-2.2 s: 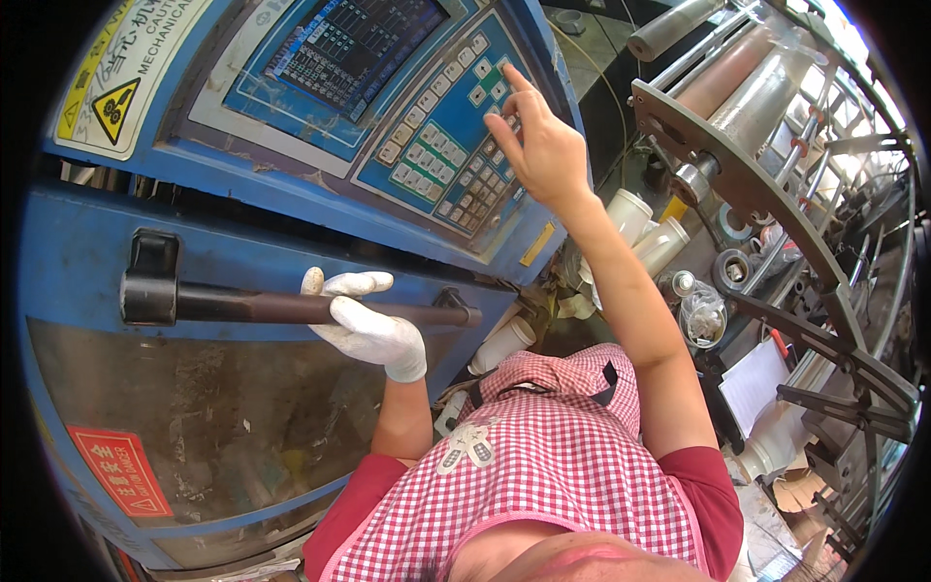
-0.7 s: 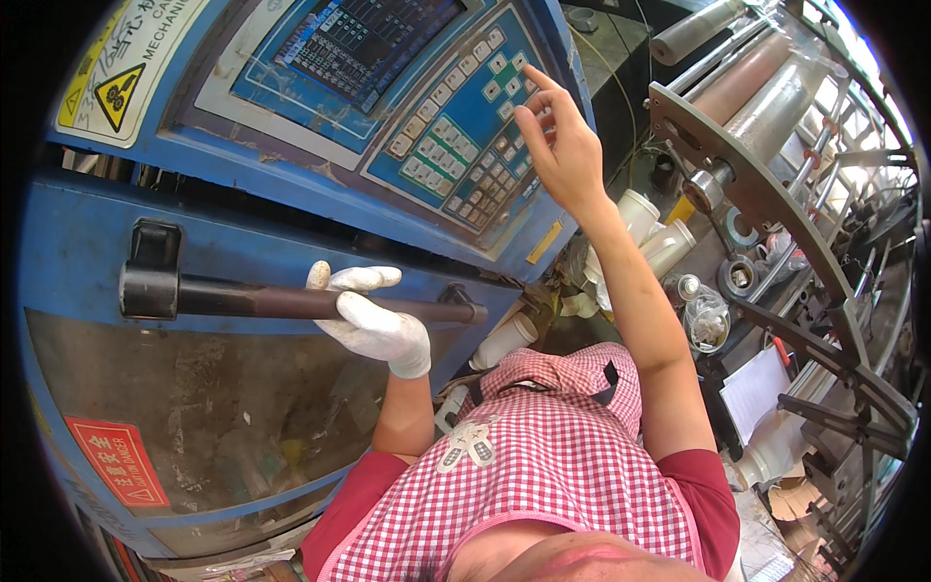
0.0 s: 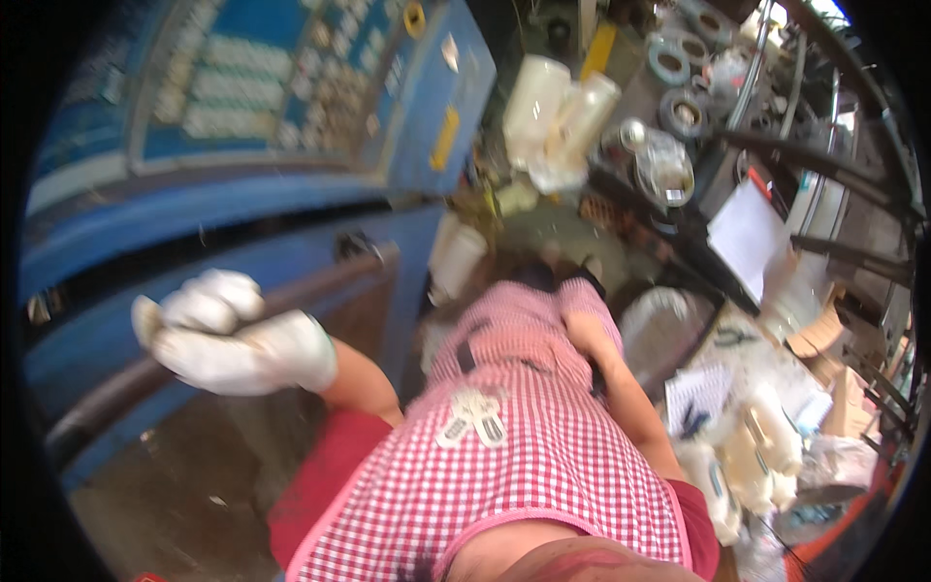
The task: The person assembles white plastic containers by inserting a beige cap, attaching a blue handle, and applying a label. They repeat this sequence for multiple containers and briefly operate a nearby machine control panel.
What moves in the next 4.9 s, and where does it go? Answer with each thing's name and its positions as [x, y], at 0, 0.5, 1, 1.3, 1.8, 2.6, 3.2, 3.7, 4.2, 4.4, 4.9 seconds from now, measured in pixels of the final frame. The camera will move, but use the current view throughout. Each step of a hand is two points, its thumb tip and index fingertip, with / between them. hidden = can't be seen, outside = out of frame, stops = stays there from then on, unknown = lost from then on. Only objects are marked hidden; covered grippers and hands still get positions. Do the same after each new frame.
white plastic jug with handle: hidden [460, 244] [432, 241] [447, 241] [586, 374] [573, 395] [526, 377] [541, 369] [540, 290] [536, 265] [533, 230]
left hand: [164, 344]/[169, 275] [500, 261]/[495, 249] [434, 216]/[435, 209] [460, 271]/[458, 267] [509, 335]/[516, 331] [563, 387]/[608, 371] [583, 381]/[605, 379] [601, 374]/[626, 355] [522, 284]/[528, 260] [499, 255]/[498, 234] [479, 248]/[489, 220]
right hand: [560, 326]/[565, 326] [614, 325]/[619, 330] [620, 339]/[617, 343] [612, 328]/[606, 319] [642, 364]/[656, 348] [559, 409]/[582, 405] [566, 399]/[592, 388] [599, 372]/[612, 361] [560, 349]/[572, 335] [560, 319]/[572, 316] [712, 355]/[714, 344]

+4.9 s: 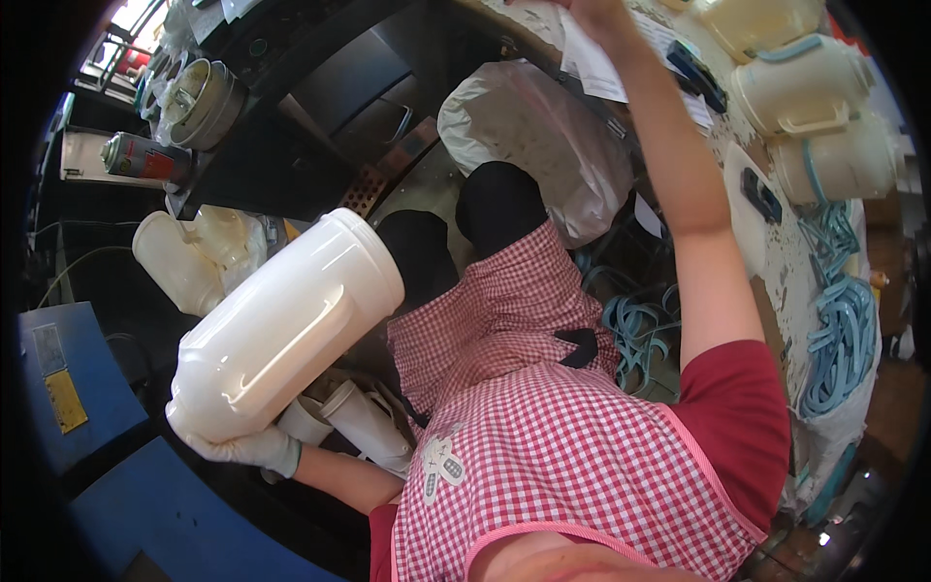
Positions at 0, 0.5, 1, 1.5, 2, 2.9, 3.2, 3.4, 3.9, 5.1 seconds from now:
white plastic jug with handle: [287, 327] [304, 349] [360, 304] [373, 306] [304, 307] [488, 310] stops
backing sheet of blue labels: [748, 218] [748, 218] [748, 218] [748, 218] [748, 218] [759, 249] [815, 302] [864, 375] [736, 224] [734, 231]
dark blue utility knife: [761, 196] [761, 196] [761, 196] [761, 196] [761, 196] [761, 196] [761, 196] [761, 196] [794, 256] [758, 172]
left hand: [193, 442]/[177, 405] [283, 360]/[223, 336] [405, 319]/[334, 276] [423, 343]/[374, 305] [270, 193]/[276, 166] [745, 230]/[747, 217] [842, 319]/[832, 289] [903, 361]/[898, 338] [714, 262]/[725, 220] [700, 260]/[723, 222]
right hand: outside [508, 139]/[519, 143] [418, 320]/[374, 309] [426, 359]/[402, 359] [727, 276]/[733, 264] [788, 270]/[790, 224] [777, 318]/[806, 293] [843, 379]/[862, 358] [775, 197]/[786, 198] [733, 194]/[742, 186]

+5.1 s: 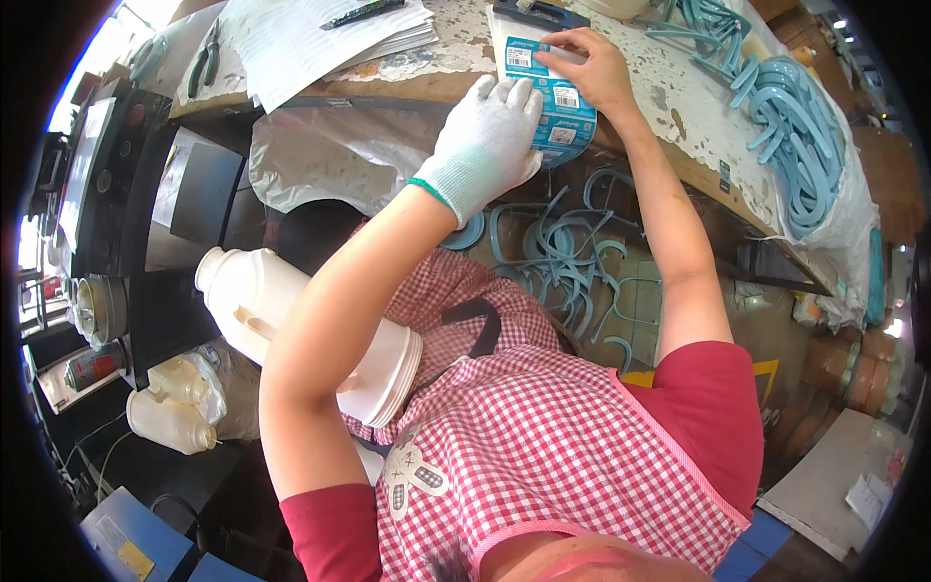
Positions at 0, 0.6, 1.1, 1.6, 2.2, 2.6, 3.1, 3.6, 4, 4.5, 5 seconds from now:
white plastic jug with handle: [308, 335] [312, 345] [319, 352] [322, 351] [300, 337] [300, 337] [323, 319] [312, 317] [310, 325] [314, 325] [319, 321]
slim black craft knife: [362, 13] [362, 13] [362, 13] [362, 13] [362, 13] [362, 13] [330, 100] [308, 204] [302, 285] [302, 259] [332, 22]
blue barcode label: [527, 58] [447, 258] [379, 363] [379, 359] [398, 364] hidden hidden hidden hidden hidden hidden
small pale blue logo sticker: hidden hidden hidden hidden hidden hidden hidden hidden [271, 323] [276, 320] [292, 321]
left hand: [532, 151]/[530, 94] [260, 216]/[271, 213] [196, 312]/[222, 281] [201, 302]/[227, 280] [172, 319]/[159, 300] [174, 278]/[189, 267] [215, 246]/[228, 260] [198, 270]/[198, 274] [257, 346]/[262, 339] [268, 335]/[258, 351] [199, 262]/[207, 260]
right hand: [539, 58]/[547, 43] [497, 242]/[502, 232] [386, 355]/[382, 330] [390, 339]/[390, 310] [315, 337]/[313, 332] [346, 50]/[340, 41] [306, 20]/[324, 10] [276, 35]/[295, 18] [277, 309]/[294, 287] [280, 312]/[298, 261] [306, 43]/[312, 13]

